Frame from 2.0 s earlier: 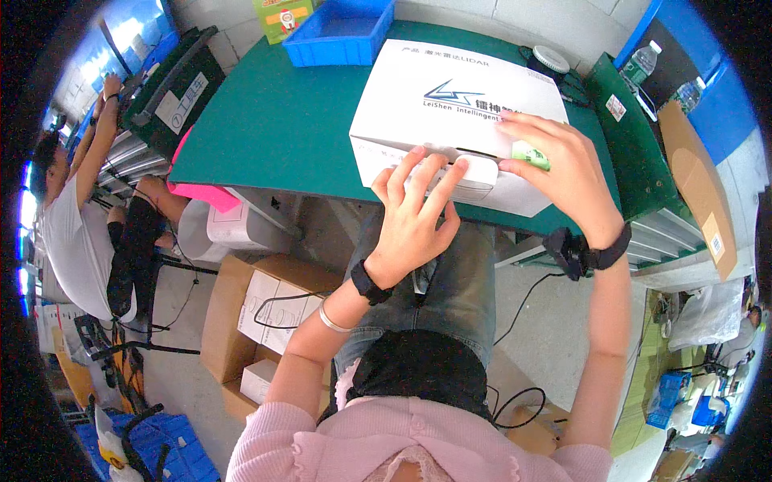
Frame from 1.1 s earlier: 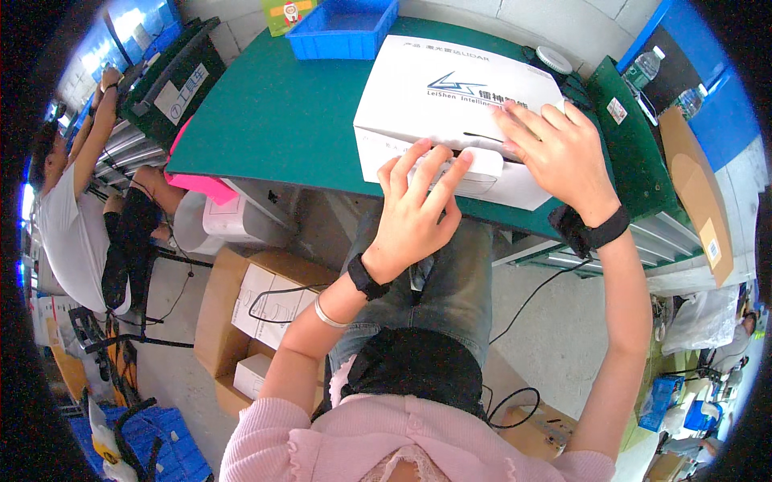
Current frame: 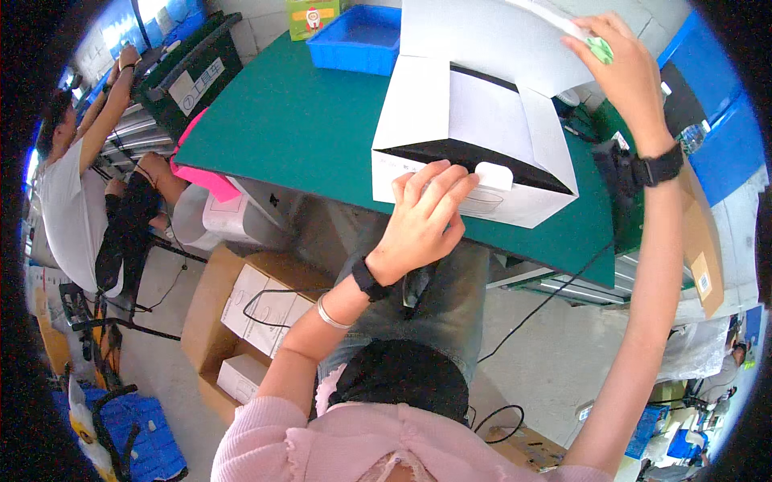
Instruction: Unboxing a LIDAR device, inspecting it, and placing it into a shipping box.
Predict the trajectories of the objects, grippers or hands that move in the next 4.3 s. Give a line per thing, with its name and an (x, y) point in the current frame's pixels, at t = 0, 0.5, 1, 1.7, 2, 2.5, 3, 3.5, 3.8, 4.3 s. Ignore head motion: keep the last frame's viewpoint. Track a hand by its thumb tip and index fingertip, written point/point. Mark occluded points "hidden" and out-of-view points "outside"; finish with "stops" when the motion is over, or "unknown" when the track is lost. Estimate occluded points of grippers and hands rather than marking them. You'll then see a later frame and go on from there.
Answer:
small green cloth: (600, 49) hidden hidden (591, 40) (591, 36) (562, 75) (537, 96) (581, 113) (606, 125) (587, 158)
left hand: (448, 211)/(475, 177) outside/(402, 454) (385, 474)/(387, 453) (396, 426)/(406, 391) (392, 394)/(400, 356) (351, 352)/(355, 306) (274, 381)/(278, 331) (319, 138)/(331, 105) (421, 156)/(448, 130) (394, 128)/(410, 115)
right hand: (566, 49)/(579, 35) (601, 35)/outside (598, 37)/(594, 2) (600, 37)/outside (600, 36)/outside (549, 68)/(562, 29) (513, 102)/(517, 79) (559, 83)/(536, 79) (594, 121)/(591, 87) (568, 149)/(559, 134)

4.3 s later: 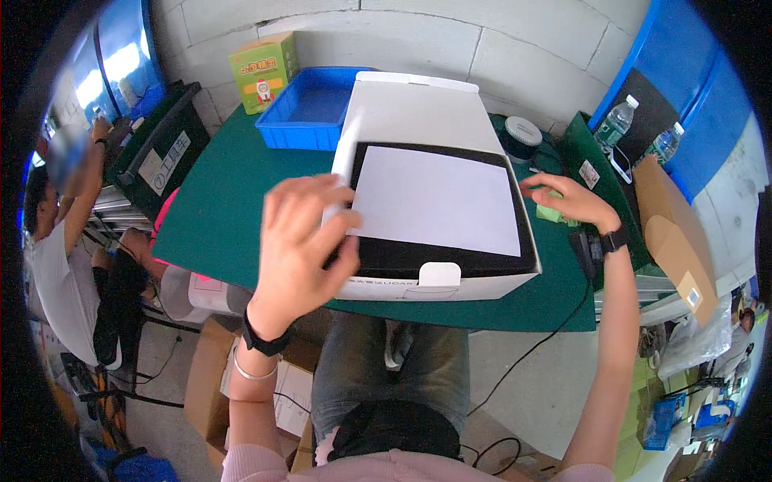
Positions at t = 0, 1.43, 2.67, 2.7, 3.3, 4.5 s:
white LIDAR box with hinged lid: (428, 202) (428, 172) (439, 162) stops
small green cloth: (552, 207) (523, 164) (534, 129) (533, 129) (568, 137) (599, 143)
folded white paper sheet: (435, 199) (451, 149) (455, 102) (454, 103) (478, 76) (527, 61)
left hand: (336, 240)/(348, 226) (363, 210)/(335, 176) (362, 112)/(364, 82) (360, 111)/(362, 84) (373, 75)/(371, 64) (385, 63)/(384, 45)
right hand: (531, 203)/(521, 186) (503, 162)/(515, 141) (512, 114)/(516, 106) (512, 114)/(517, 106) (549, 109)/(547, 114) (605, 112)/(597, 120)

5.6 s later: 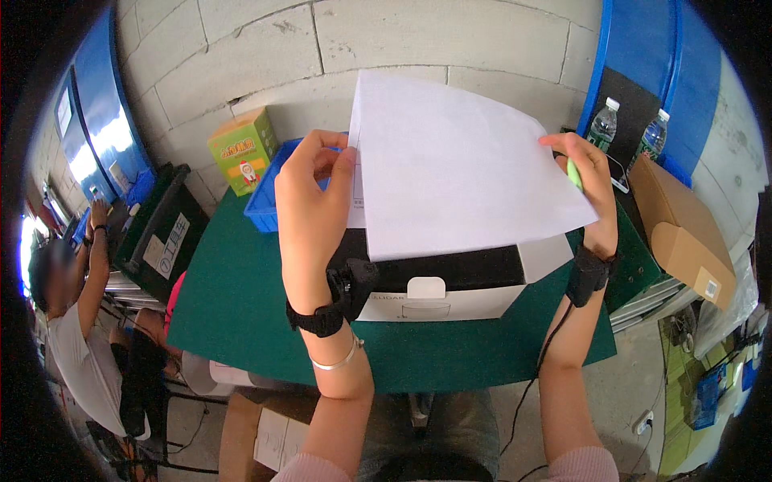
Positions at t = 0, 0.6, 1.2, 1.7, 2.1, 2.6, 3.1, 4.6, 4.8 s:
small green cloth: (573, 175) (561, 179) (666, 215) (621, 295) (613, 294) (480, 278) (501, 237) (639, 300) (636, 303)
folded white paper sheet: (458, 169) (460, 174) (641, 146) (577, 283) (566, 306) (566, 306) (566, 306) hidden hidden
black foam pad: (440, 266) (440, 266) (440, 266) (440, 266) (440, 266) (409, 238) (389, 223) (573, 304) (581, 316)
left hand: (349, 152)/(345, 150) (386, 151)/(384, 143) (365, 168)/(363, 155) (351, 178)/(351, 161) (358, 188)/(355, 167) (366, 194)/(362, 168) (362, 204)/(357, 172) (340, 185)/(339, 155) (344, 187)/(337, 161)
right hand: (567, 140)/(544, 145) (536, 163)/(543, 124) (680, 180)/(676, 181) (619, 278)/(621, 280) (610, 290)/(619, 286) (467, 285)/(475, 271) (478, 228)/(486, 211) (626, 292)/(629, 282) (621, 301)/(626, 294)

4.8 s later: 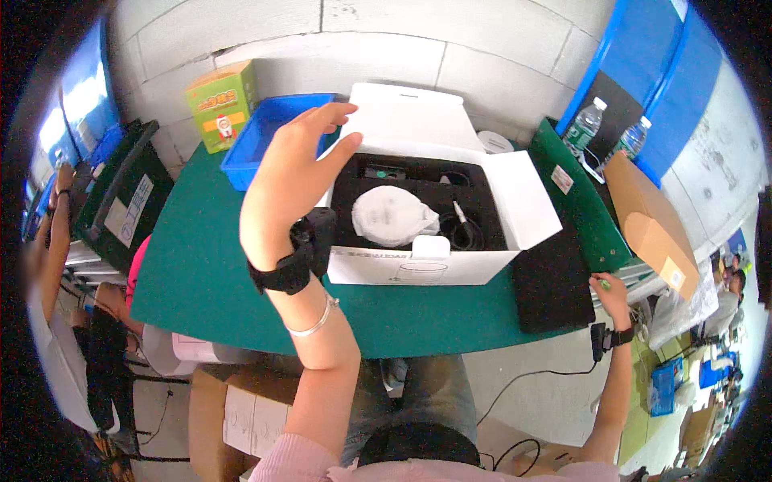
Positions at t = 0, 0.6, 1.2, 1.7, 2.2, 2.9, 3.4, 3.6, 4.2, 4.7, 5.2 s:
small green cloth: (604, 284) (528, 121) (417, 170) (422, 164) (496, 124) (507, 174) (519, 163) (549, 165) (582, 182) (588, 179) (591, 179)
black interface box with cable: (385, 171) (385, 171) (393, 171) (398, 171) (431, 103) (440, 104) (428, 76) (449, 71) (480, 71) (490, 74) (495, 78)
left hand: (356, 137)/(348, 111) (367, 143)/(360, 117) (379, 151)/(371, 121) (390, 159)/(383, 127) (413, 121)/(385, 91) (443, 129)/(382, 71) (418, 103)/(345, 51) (418, 100)/(357, 57) (444, 122)/(375, 49) (457, 126)/(382, 46) (461, 130)/(386, 49)
right hand: (590, 280)/(595, 275) (500, 124)/(504, 120) (403, 172)/(406, 169) (401, 165)/(410, 169) (470, 102)/(464, 109) (465, 161)/(472, 138) (491, 145)/(488, 126) (533, 133)/(535, 115) (558, 140)/(562, 120) (570, 139)/(571, 122) (567, 139)/(570, 118)

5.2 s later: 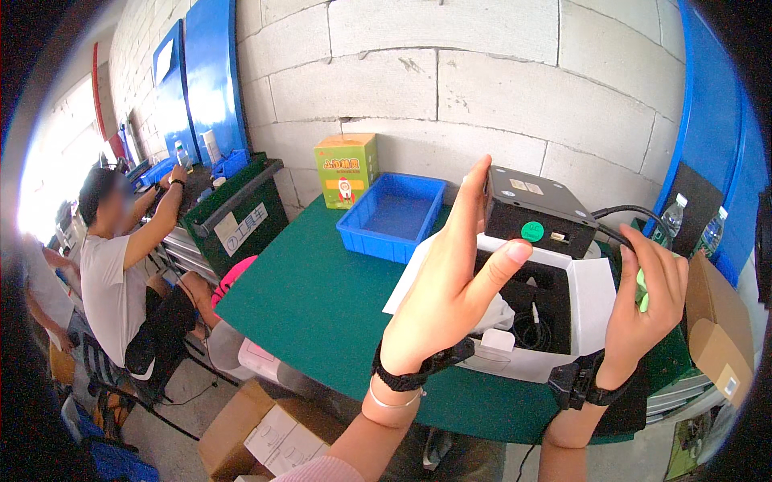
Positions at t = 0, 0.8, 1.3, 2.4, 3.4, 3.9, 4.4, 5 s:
small green cloth: (642, 289) (644, 285) (642, 285) (636, 284) (629, 282) (642, 280) (643, 277) (611, 263)
black interface box with cable: (538, 213) (541, 214) (539, 214) (533, 205) (520, 205) (535, 240) (528, 229) (514, 216)
left hand: (524, 246)/(478, 167) (527, 249)/(485, 179) (525, 249)/(484, 177) (529, 244)/(480, 144) (514, 239)/(483, 149) (516, 311)/(504, 148) (507, 299)/(496, 155) (510, 228)/(483, 171)
right hand: (626, 250)/(628, 230) (627, 247)/(628, 228) (626, 247)/(626, 228) (613, 249)/(617, 233) (609, 250)/(611, 229) (623, 250)/(625, 229) (620, 251)/(645, 215) (587, 262)/(609, 214)

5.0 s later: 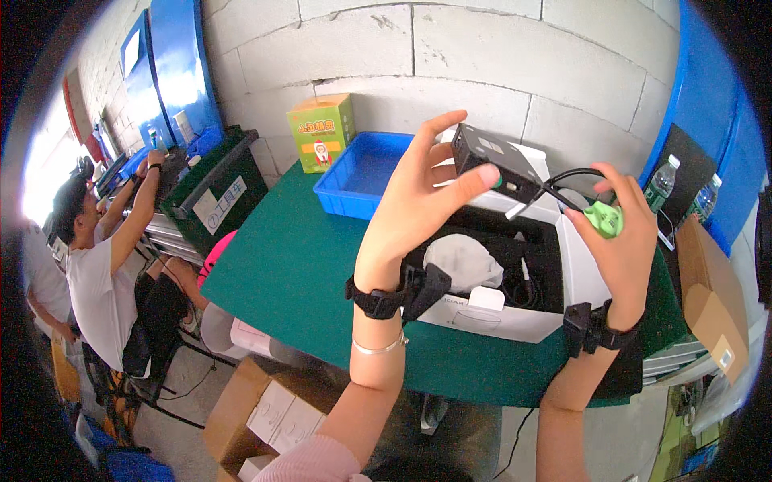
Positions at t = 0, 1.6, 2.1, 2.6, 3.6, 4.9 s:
small green cloth: (604, 218) (540, 240) (565, 198) (483, 233) (538, 232) hidden
black interface box with cable: (498, 165) (480, 220) (461, 223) stops
left hand: (494, 177)/(462, 119) (471, 217)/(446, 226) (438, 208)/(414, 215) (450, 215)/(434, 206) (452, 222)/(442, 198) (454, 220)/(442, 198)
right hand: (578, 216)/(601, 166) (533, 233)/(532, 217) (547, 191)/(545, 178) (467, 230)/(468, 206) (536, 225)/(534, 225) (528, 231)/(526, 232)

